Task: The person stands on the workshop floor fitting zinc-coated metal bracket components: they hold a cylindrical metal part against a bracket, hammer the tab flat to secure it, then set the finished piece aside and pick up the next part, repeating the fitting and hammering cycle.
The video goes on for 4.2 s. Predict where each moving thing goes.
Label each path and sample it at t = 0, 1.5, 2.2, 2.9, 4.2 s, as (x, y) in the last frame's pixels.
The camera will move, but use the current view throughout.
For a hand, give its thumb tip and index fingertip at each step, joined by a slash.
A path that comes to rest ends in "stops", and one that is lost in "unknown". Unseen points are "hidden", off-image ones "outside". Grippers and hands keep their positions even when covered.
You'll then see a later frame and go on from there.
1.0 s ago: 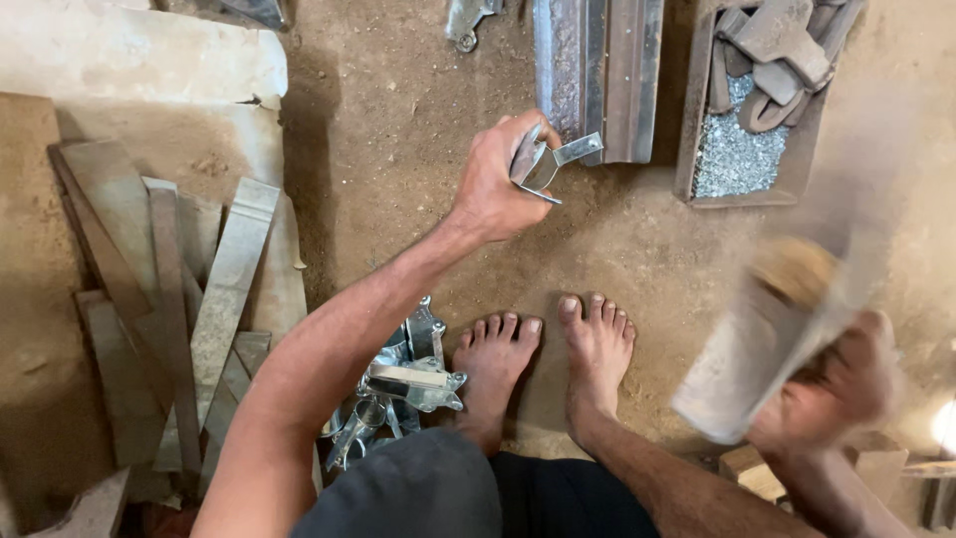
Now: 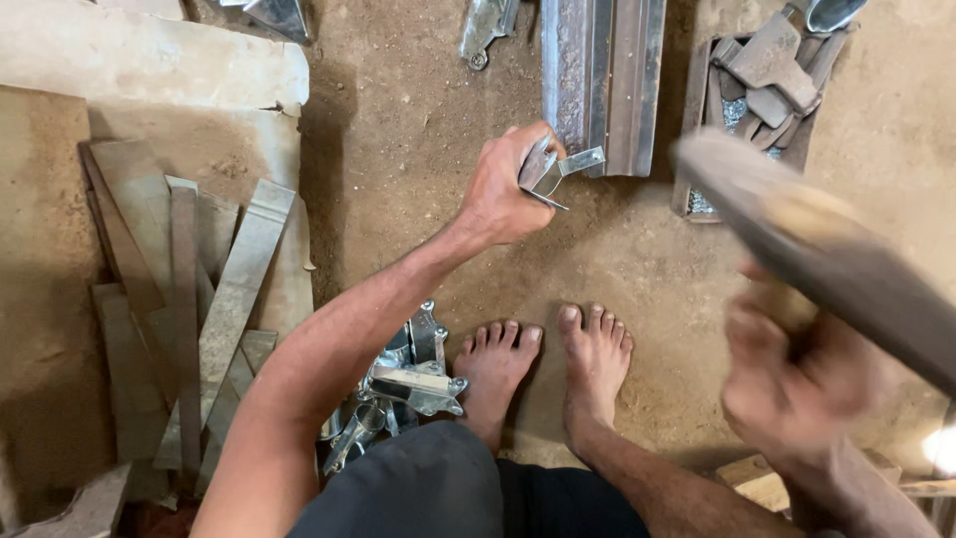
hammer with wooden handle: (807, 276) (795, 357) (637, 302) stops
zinc-coated cylindrical bracket: (487, 27) (487, 27) (487, 27) (517, 270) (564, 289)
left hand: (545, 193)/(556, 157) (541, 194)/(554, 161) outside (499, 230)/(528, 208) (556, 265)/(588, 231)
right hand: (736, 305)/(749, 265) (765, 333)/(798, 303) (694, 190)/(698, 170) (614, 201)/(626, 197) (576, 297)/(586, 283)

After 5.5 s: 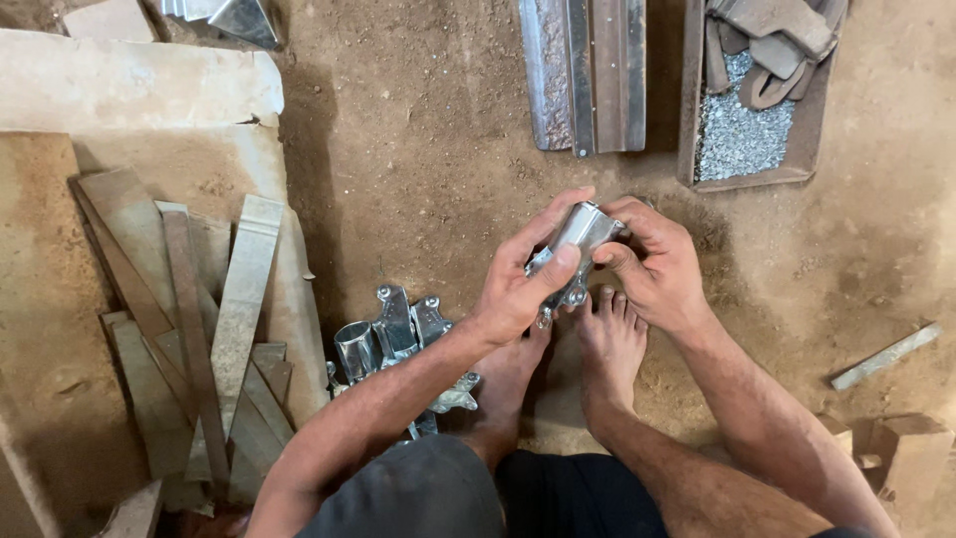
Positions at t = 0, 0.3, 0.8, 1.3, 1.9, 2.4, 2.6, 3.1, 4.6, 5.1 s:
hammer with wooden handle: hidden (667, 285) (698, 270) (731, 255) (731, 241) (714, 239) (742, 233) (875, 329) (624, 262) hidden
zinc-coated cylindrical bracket: (574, 254) (564, 254) (558, 205) (563, 188) (562, 182) (560, 179) (563, 174) (565, 171) (545, 214) (549, 221)
left hand: (572, 254)/(584, 199) (580, 260)/(576, 198) (568, 210)/(563, 150) (573, 190)/(567, 129) (570, 189)/(568, 132) (571, 182)/(570, 123) (573, 181)/(573, 123) (572, 180)/(569, 120) (539, 231)/(560, 177) (537, 225)/(563, 171)
right hand: (592, 253)/(597, 233) (593, 246)/(594, 224) (672, 320)/(693, 297) (742, 317)/(753, 300) (729, 285)/(750, 234) (723, 288)/(739, 263) (771, 283)/(811, 263) (679, 259)/(704, 250) (604, 154)/(594, 143) (585, 211)/(576, 182)

